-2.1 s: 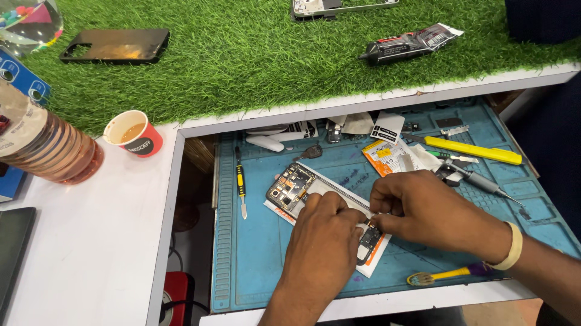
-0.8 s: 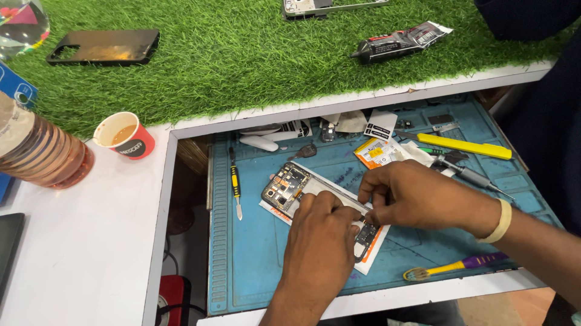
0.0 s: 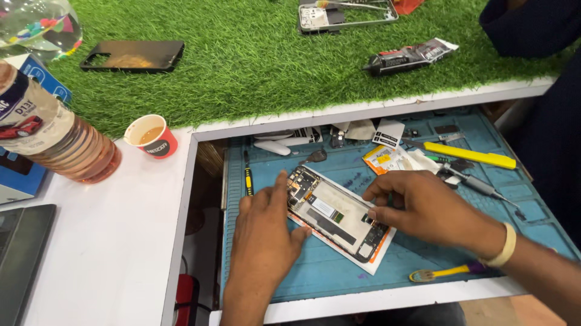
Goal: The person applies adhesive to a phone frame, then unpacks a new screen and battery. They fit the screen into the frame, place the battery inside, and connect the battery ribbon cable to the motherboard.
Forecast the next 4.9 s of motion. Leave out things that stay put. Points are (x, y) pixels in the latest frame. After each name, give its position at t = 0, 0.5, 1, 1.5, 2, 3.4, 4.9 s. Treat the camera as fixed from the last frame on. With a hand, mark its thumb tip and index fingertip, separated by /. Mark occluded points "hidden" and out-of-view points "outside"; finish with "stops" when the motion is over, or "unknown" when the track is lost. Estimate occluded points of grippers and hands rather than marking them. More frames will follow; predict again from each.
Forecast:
open phone chassis on white backing sheet: (334, 214) (367, 225) stops
left hand: (309, 231)/(283, 168) (326, 238)/(313, 191) (320, 217)/(331, 208) (320, 223)/(334, 214) (319, 217)/(318, 201) (319, 220)/(317, 208) (339, 238)/(337, 213)
right hand: (371, 215)/(368, 201) (345, 212)/(339, 195) (353, 221)/(346, 210) (349, 228)/(344, 212) (351, 227)/(337, 208) (362, 216)/(343, 203) (443, 248)/(424, 232)

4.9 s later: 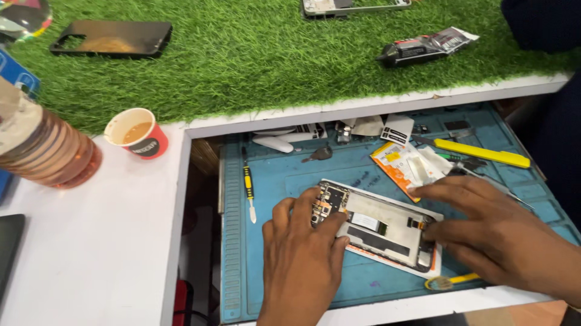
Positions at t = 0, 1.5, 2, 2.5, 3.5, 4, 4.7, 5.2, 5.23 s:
open phone chassis on white backing sheet: (375, 226) (372, 225) (372, 224) (370, 226) (366, 213) stops
yellow and purple toothbrush: (478, 276) (478, 276) (478, 276) (511, 266) (479, 259) (470, 256) stops
left hand: (345, 242)/(343, 215) (359, 253)/(340, 206) (353, 245)/(338, 188) (351, 250)/(330, 183) (341, 245)/(314, 185) (338, 241)/(330, 199) (342, 239)/(334, 203) stops
right hand: (450, 250)/(431, 234) (458, 249)/(424, 223) (449, 245)/(422, 224) (408, 278)/(406, 181) (409, 254)/(394, 204) (393, 256)/(380, 217) (382, 246)/(370, 212) (375, 257)/(360, 210) (375, 258)/(359, 209)

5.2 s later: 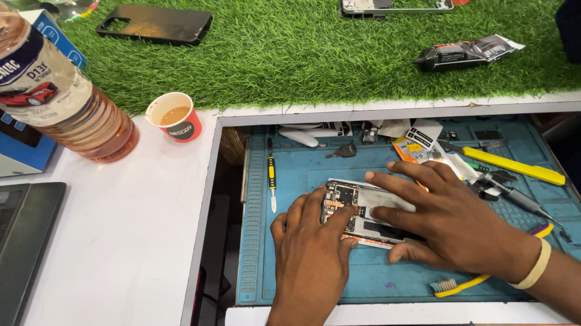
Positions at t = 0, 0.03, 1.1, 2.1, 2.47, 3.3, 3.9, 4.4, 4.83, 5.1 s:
yellow and purple toothbrush: (495, 270) (496, 271) (498, 270) (501, 272) (501, 271) (489, 282) (494, 277) stops
white sticker sheet with black labels: (423, 133) (423, 133) (423, 133) (423, 133) (423, 133) (423, 133) (423, 133) (423, 133) (423, 133) (429, 144)
crumpled white wrapper: (459, 166) (459, 166) (459, 166) (459, 166) (459, 166) (459, 166) (459, 166) (459, 166) (452, 165) (440, 169)
left hand: (356, 241)/(353, 205) (356, 241)/(354, 205) (355, 240)/(350, 209) (360, 248)/(350, 210) (358, 251)/(351, 211) (422, 262)/(415, 209) (422, 264)/(423, 209) (433, 273)/(432, 212) outside/(472, 275) outside/(463, 279)
right hand: (390, 263)/(378, 214) (390, 264)/(377, 213) (376, 277)/(363, 213) (376, 280)/(359, 214) (382, 266)/(362, 215) (439, 260)/(430, 204) (438, 260)/(434, 213) (447, 236)/(436, 208) (425, 178)/(425, 149) (431, 177)/(441, 158)

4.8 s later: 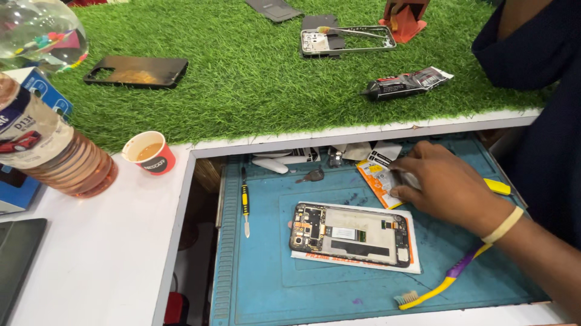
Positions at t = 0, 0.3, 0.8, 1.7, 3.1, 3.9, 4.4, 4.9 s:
open phone chassis on white backing sheet: (350, 235) (350, 235) (350, 235) (357, 235) (355, 223) stops
white and orange phone battery: (387, 182) (387, 182) (387, 180) (387, 179) (445, 280) (419, 277) (412, 272) (408, 279)
white sticker sheet with black labels: (384, 155) (392, 161) (393, 161) (394, 158) (399, 157) stops
left hand: outside/(437, 281) outside/(427, 285) (349, 305)/(347, 212) (336, 266)/(334, 196) (430, 305)/(413, 245) (390, 296)/(391, 250) (354, 249)/(360, 246) (358, 256)/(364, 255)
right hand: (393, 193)/(391, 166) (401, 191)/(409, 173) (393, 185)/(411, 162) (390, 188)/(407, 178) (479, 289)/(492, 287) (439, 296)/(454, 243) (426, 260)/(418, 253) (421, 270)/(414, 264)

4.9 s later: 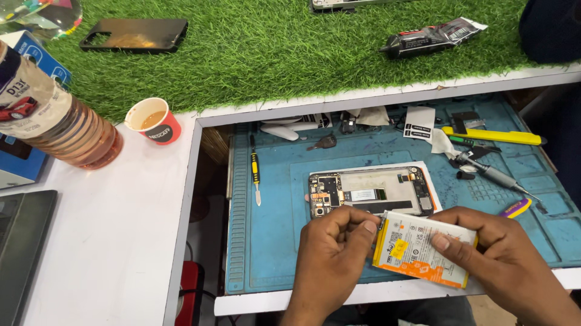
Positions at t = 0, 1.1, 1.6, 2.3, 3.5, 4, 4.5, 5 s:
white and orange phone battery: (425, 249) (422, 255) (407, 236) (383, 187) (384, 191) stops
left hand: (372, 227)/(378, 226) (378, 239)/(377, 227) (376, 234)/(359, 180) (326, 211)/(314, 181) (331, 220)/(315, 187) (333, 221)/(317, 187) stops
right hand: (436, 241)/(428, 234) (431, 253)/(421, 226) (421, 277)/(417, 219) (405, 215)/(391, 175) (406, 217)/(391, 180) (400, 213)/(388, 178) (399, 212)/(385, 181) (381, 202)/(357, 173)

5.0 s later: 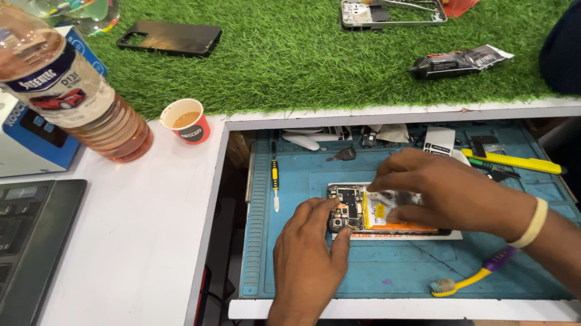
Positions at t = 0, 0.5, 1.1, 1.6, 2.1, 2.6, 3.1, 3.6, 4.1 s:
right hand: (395, 219)/(372, 187) (381, 211)/(368, 196) (379, 213)/(362, 200) (381, 218)/(357, 201) (382, 220)/(356, 201) (382, 218)/(358, 202) (369, 229)/(360, 203) (452, 103)/(455, 84) (456, 93)/(465, 63)

